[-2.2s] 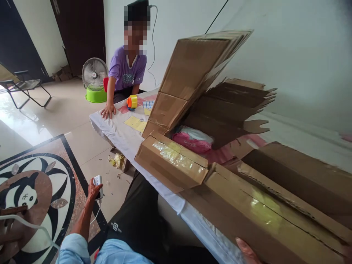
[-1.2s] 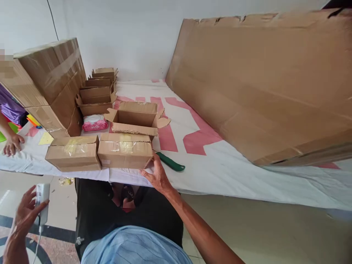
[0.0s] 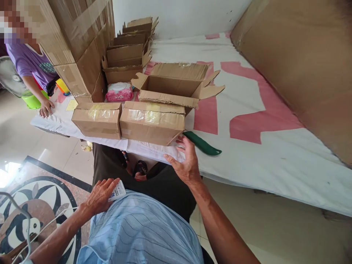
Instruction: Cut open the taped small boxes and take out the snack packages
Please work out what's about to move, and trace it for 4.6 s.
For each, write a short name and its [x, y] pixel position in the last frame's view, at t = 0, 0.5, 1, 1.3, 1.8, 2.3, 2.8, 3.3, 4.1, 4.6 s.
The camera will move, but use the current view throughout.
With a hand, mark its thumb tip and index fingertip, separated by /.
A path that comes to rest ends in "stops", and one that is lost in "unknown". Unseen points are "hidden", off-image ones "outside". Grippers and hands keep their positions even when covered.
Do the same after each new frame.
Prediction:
white power bank with cable: [116, 191] [116, 183] [117, 179] [124, 180] [139, 187] [128, 167] [118, 153] [124, 162] [112, 161] [155, 158]
left hand: [113, 198]/[122, 180] [107, 185]/[118, 172] [110, 181]/[120, 169] [114, 189]/[129, 173] [133, 198]/[145, 175] [144, 201]/[148, 193] [114, 181]/[114, 153] [117, 173]/[115, 153] [111, 172]/[108, 150] [152, 175]/[151, 151]
right hand: [164, 154]/[181, 135] [162, 149]/[180, 129] [160, 156]/[176, 136] [147, 170]/[146, 158] [140, 182]/[135, 182] [135, 164]/[133, 163] [132, 149]/[126, 150] [133, 158]/[128, 160] [124, 157]/[117, 157] [164, 179]/[158, 151]

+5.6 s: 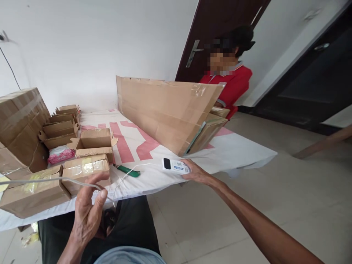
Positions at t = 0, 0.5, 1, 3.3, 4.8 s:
white power bank with cable: [176, 166] [169, 168] [169, 167] [164, 161] [158, 169]
left hand: [106, 190]/[106, 180] [137, 132]/[135, 150] [167, 127]/[168, 140] [52, 235]/[83, 240] outside
right hand: [183, 175]/[176, 163] [178, 173]/[170, 165] [175, 173]/[170, 164] [121, 258]/[104, 241] [166, 171]/[152, 169]

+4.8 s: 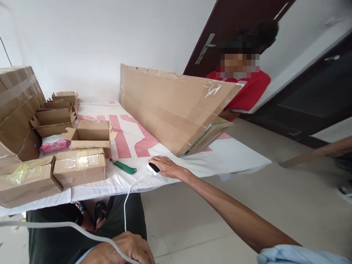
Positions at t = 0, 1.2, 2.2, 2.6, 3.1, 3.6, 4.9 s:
small taped cardboard box: [80, 167] [77, 177] [86, 170] [76, 172] [62, 180] [63, 181] [79, 174]
open empty cardboard box: [91, 136] [91, 136] [91, 136] [90, 139] [89, 143] [90, 146] [87, 133]
left hand: outside [45, 190]/[42, 175] [81, 189]/[77, 162] [57, 191]/[67, 165] [32, 195]/[52, 165] [29, 197]/[52, 166] [66, 180]/[64, 165]
right hand: [163, 170]/[149, 166] [99, 172]/[95, 167] [99, 150]/[96, 145] [101, 153]/[98, 150] [102, 158]/[96, 160] [104, 159]/[99, 154] [110, 163]/[112, 161]

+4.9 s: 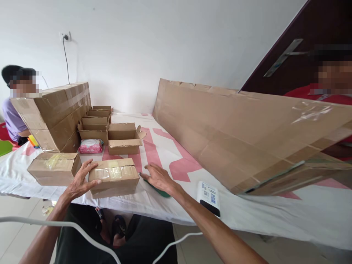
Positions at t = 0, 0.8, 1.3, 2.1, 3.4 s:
green utility knife: [159, 189] [115, 167] [105, 165] [144, 161] hidden
left hand: [100, 180]/[99, 165] [97, 177]/[93, 174] [98, 178]/[94, 170] [97, 177]/[94, 171] [106, 188]/[110, 192]
right hand: [141, 174]/[143, 173] [118, 168]/[115, 169] [111, 166]/[110, 169] [146, 162]/[153, 164] [120, 156]/[124, 157]

